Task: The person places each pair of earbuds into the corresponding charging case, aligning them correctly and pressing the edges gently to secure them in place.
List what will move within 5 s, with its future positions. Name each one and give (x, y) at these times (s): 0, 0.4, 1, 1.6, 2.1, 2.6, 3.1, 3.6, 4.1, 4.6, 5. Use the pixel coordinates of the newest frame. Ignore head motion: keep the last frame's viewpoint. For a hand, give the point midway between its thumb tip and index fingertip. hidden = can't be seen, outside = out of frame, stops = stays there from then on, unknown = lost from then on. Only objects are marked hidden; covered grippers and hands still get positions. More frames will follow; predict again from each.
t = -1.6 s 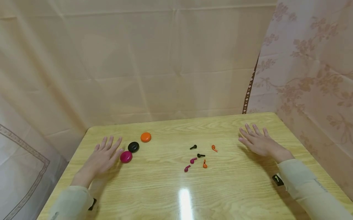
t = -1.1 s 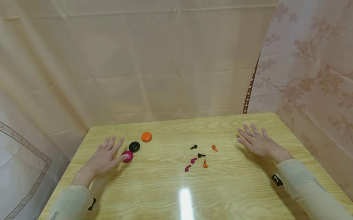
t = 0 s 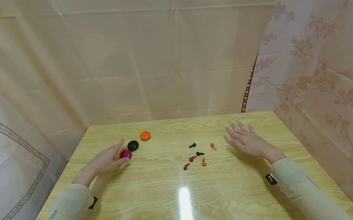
magenta charging case: (126, 155) (126, 155) (126, 156) (128, 159) (140, 155) (159, 151) (175, 147) (178, 147) stops
left hand: (127, 148) (129, 151) (129, 154) (134, 161) (144, 157) (161, 154) (174, 148) (178, 150) (181, 150) stops
right hand: (228, 134) (224, 135) (216, 137) (211, 139) (204, 143) (191, 147) (183, 146) (182, 149) stops

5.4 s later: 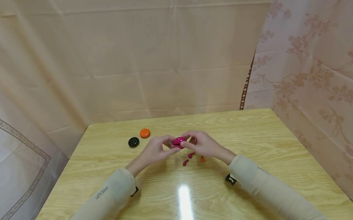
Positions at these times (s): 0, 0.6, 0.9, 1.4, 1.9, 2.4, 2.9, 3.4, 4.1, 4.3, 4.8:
right hand: (180, 143) (181, 141) (181, 140) (181, 139) (182, 138) (182, 138) (184, 138) (186, 154) (190, 159) stops

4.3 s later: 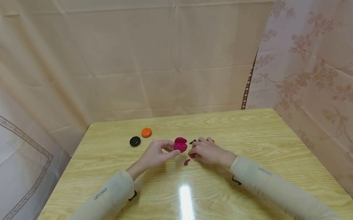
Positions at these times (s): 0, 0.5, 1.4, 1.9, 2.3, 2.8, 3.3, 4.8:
magenta earbud: (192, 155) (192, 156) (192, 156) (191, 153) (191, 150) (191, 144) (188, 139) (184, 142)
right hand: (192, 159) (191, 159) (191, 159) (189, 155) (189, 153) (188, 146) (187, 142) (185, 141)

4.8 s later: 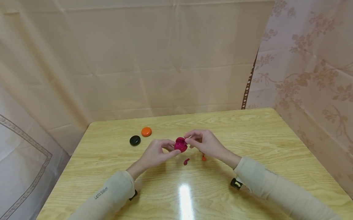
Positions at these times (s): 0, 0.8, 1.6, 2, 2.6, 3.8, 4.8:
right hand: (185, 141) (185, 144) (186, 145) (186, 146) (186, 146) (186, 167) (187, 168)

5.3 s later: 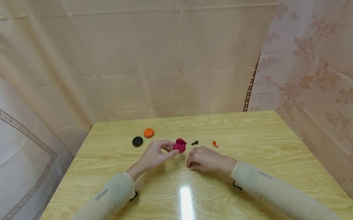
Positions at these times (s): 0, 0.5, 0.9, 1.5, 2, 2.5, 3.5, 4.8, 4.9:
magenta earbud: (191, 165) (192, 163) (192, 162) (192, 162) (192, 162) (190, 159) (187, 150) (183, 141) (183, 142)
right hand: (189, 169) (190, 168) (190, 167) (190, 167) (189, 166) (188, 162) (186, 153) (185, 141) (185, 142)

